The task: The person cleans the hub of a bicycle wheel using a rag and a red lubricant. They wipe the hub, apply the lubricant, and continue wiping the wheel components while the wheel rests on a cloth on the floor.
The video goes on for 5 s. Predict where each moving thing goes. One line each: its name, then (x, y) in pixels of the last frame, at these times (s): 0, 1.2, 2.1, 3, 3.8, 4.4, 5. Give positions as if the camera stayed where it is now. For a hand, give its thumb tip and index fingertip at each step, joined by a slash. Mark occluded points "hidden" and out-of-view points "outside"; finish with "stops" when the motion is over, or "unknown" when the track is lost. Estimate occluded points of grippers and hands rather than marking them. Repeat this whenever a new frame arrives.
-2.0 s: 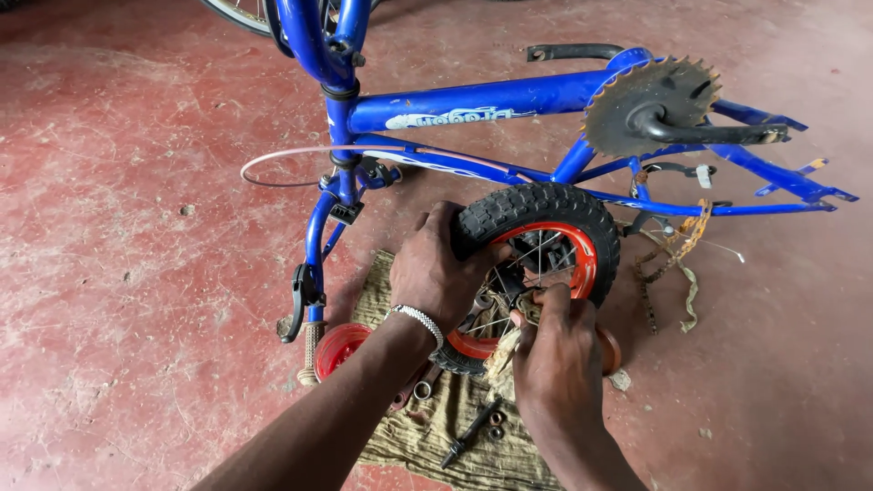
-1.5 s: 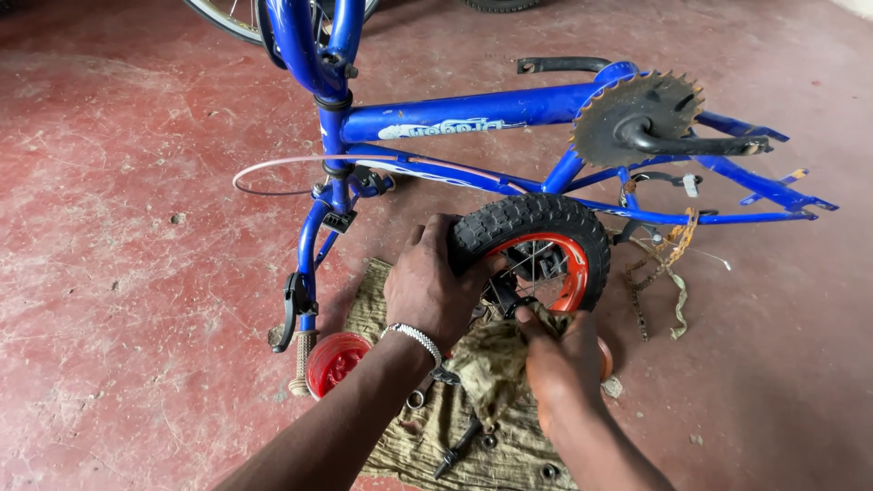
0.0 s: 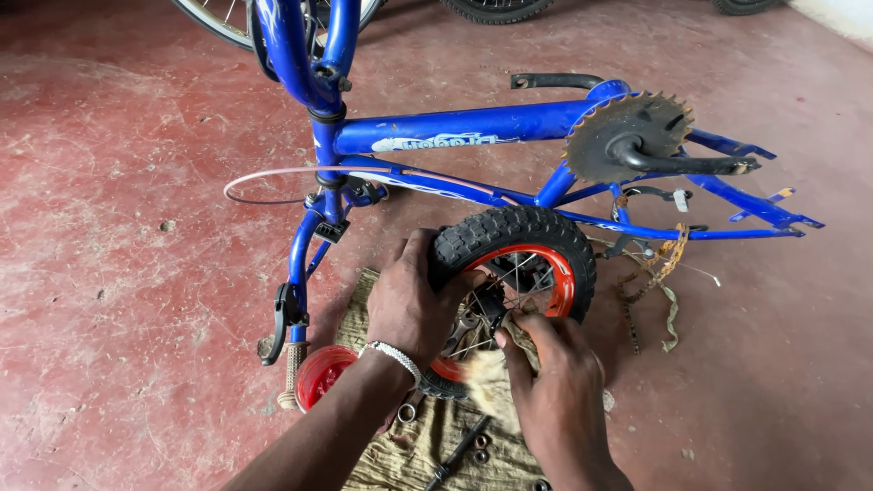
small bicycle wheel with red rim and black tire: (499, 300) (497, 291) (554, 394) (516, 418) (581, 482) outside outside
small dirty olive rag: (494, 379) (624, 463) (710, 435) (634, 428) outside outside outside
left hand: (479, 280)/(439, 249) (476, 271)/(451, 239) (541, 421)/(537, 397) (494, 475)/(504, 455) (428, 357)/(378, 268) (240, 257)/(346, 357) (172, 176)/(286, 347)
right hand: (507, 342)/(521, 325) (651, 434)/(662, 439) (792, 433)/(796, 430) (596, 397)/(610, 400) (818, 383)/(796, 350) outside outside

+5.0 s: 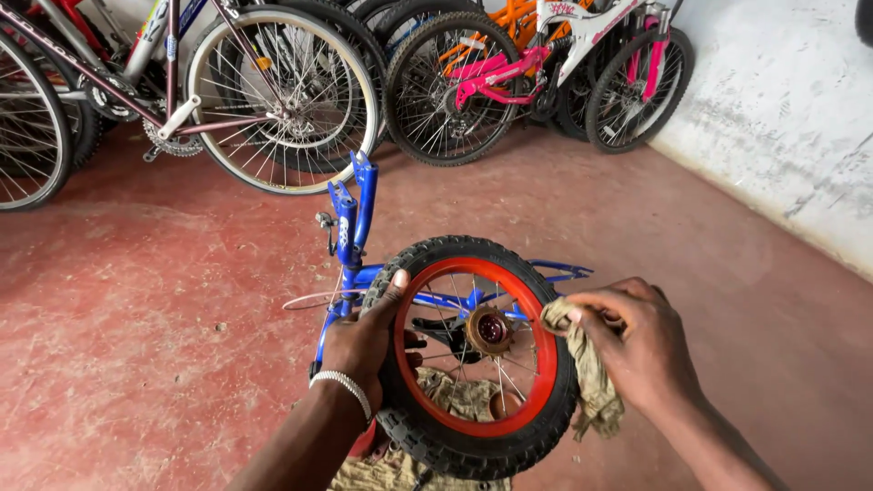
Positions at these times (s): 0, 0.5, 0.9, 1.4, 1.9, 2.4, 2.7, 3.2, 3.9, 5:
small dirty olive rag: (589, 368) (582, 387) (578, 390) (594, 385) (556, 391) (554, 399) (554, 401) (542, 412) (548, 413) (540, 409)
left hand: (397, 276)/(400, 309) (419, 275)/(399, 311) (418, 267)/(396, 304) (429, 259)/(409, 298) (431, 267)/(412, 310) (454, 271)/(428, 312) (453, 271)/(427, 318) (444, 279)/(434, 321) (452, 284)/(439, 310) (427, 276)/(416, 311)
right hand: (586, 322)/(576, 304) (561, 359)/(567, 334) (595, 343)/(604, 334) (559, 310)/(566, 298) (536, 327)/(530, 303) (535, 335)/(530, 323) (534, 335)/(539, 331) (535, 347)/(531, 348) (534, 343)/(536, 338) (522, 346)/(516, 330)

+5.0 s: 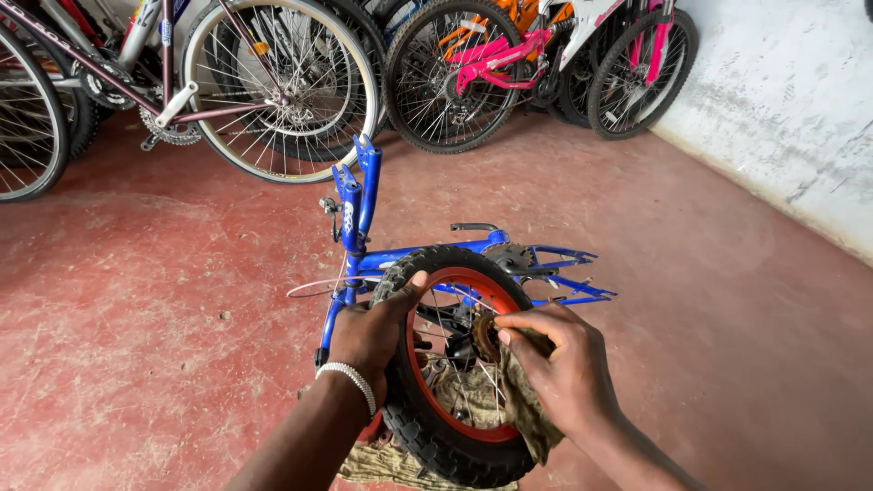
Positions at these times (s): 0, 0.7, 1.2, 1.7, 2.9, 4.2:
small bicycle wheel with red rim and black tire: (456, 363) (451, 369) (452, 371) (449, 350) (440, 341) (447, 343)
small dirty olive rag: (525, 398) (526, 408) (542, 401) (549, 410) (541, 397) (523, 361)
left hand: (416, 278)/(406, 312) (414, 282)/(405, 303) (432, 277)/(411, 300) (427, 264)/(403, 295) (411, 267)/(388, 302) (412, 274)/(392, 304)
right hand: (507, 341)/(501, 326) (505, 356)/(492, 349) (531, 355)/(496, 368) (532, 345)/(516, 342) (524, 338)/(525, 327) (546, 324)/(558, 295)

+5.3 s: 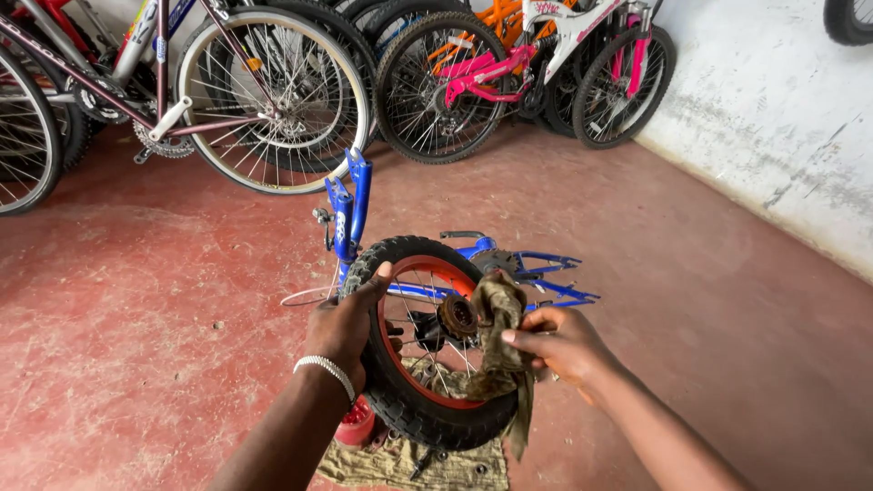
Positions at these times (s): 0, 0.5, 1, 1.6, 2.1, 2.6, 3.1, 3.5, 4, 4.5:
small bicycle wheel with red rim and black tire: (430, 341) (433, 344) (432, 348) (442, 357) (446, 360) (440, 365) (452, 369) (446, 381) (440, 332) (424, 311)
small dirty olive rag: (499, 348) (525, 345) (550, 392) (517, 388) (509, 390) (508, 397) (508, 392) (495, 387) (486, 420) (492, 386)
left hand: (389, 267)/(376, 301) (398, 272)/(379, 304) (406, 275)/(383, 304) (422, 282)/(398, 310) (428, 282)/(403, 309) (424, 287)/(399, 310) (433, 296)/(410, 325) (418, 299)/(412, 316) (444, 290)/(423, 297) (394, 270)/(357, 278)
right hand: (506, 335)/(518, 332) (549, 289)/(558, 292) (514, 343)/(510, 333) (495, 339)/(491, 329) (490, 338)/(492, 337) (494, 346)/(488, 338) (498, 345)/(491, 342) (488, 353)/(486, 351) (501, 337)/(491, 342) (509, 340)/(499, 333)

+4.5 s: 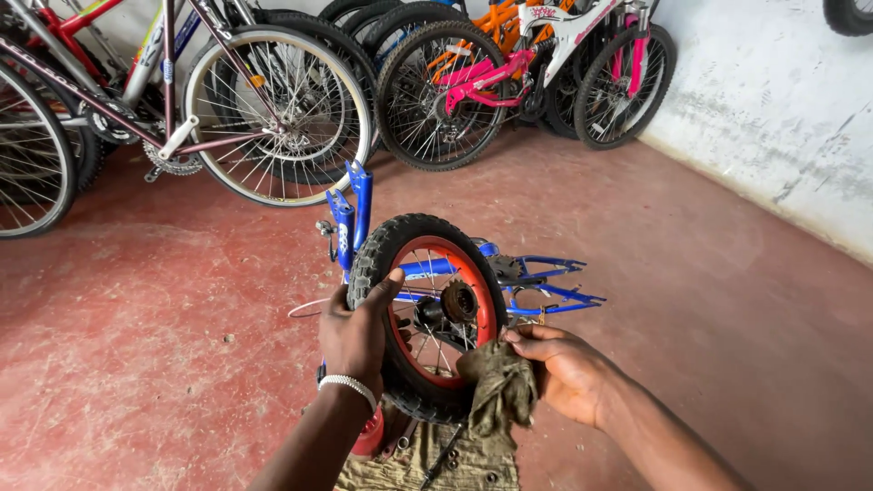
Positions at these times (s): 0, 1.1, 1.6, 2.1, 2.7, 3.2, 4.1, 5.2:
small bicycle wheel with red rim and black tire: (428, 316) (499, 303) (467, 333) (463, 332) (466, 343) (467, 351) (468, 356) (456, 349)
small dirty olive rag: (499, 390) (551, 351) (542, 374) (532, 395) (527, 408) (525, 407) (528, 406) (538, 381)
left hand: (397, 277)/(363, 286) (413, 267)/(414, 283) (427, 274)/(403, 275) (430, 290)/(415, 279) (445, 307)/(429, 292) (438, 314)/(432, 307) (443, 321)/(435, 295) (418, 301)/(413, 299)
right hand: (515, 343)/(505, 336) (556, 301)/(543, 288) (525, 315)/(514, 313) (518, 326)/(522, 321) (521, 338)/(522, 336) (518, 340)/(517, 331) (515, 343)/(518, 340) (537, 332)/(525, 309)

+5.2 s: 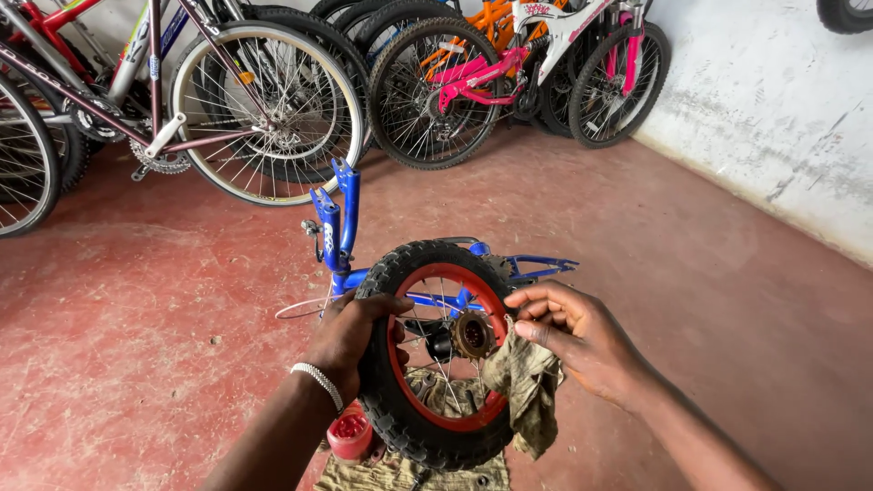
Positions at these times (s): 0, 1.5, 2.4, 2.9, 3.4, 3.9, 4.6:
small bicycle wheel with red rim and black tire: (439, 353) (440, 321) (453, 345) (436, 329) (434, 332) (438, 339) (440, 336)
small dirty olive rag: (524, 386) (552, 404) (494, 390) (478, 388) (472, 392) (538, 378) (499, 366)
left hand: (400, 303)/(395, 301) (406, 292)/(392, 288) (428, 304)/(410, 288) (403, 289)/(395, 281) (425, 297)/(403, 280) (434, 304)/(417, 297) (432, 298)/(416, 290)
right hand: (522, 336)/(510, 311) (534, 322)/(540, 319) (486, 308)/(485, 299) (477, 342)/(476, 329) (478, 315)/(478, 306) (538, 303)/(537, 295) (477, 311)/(473, 308)

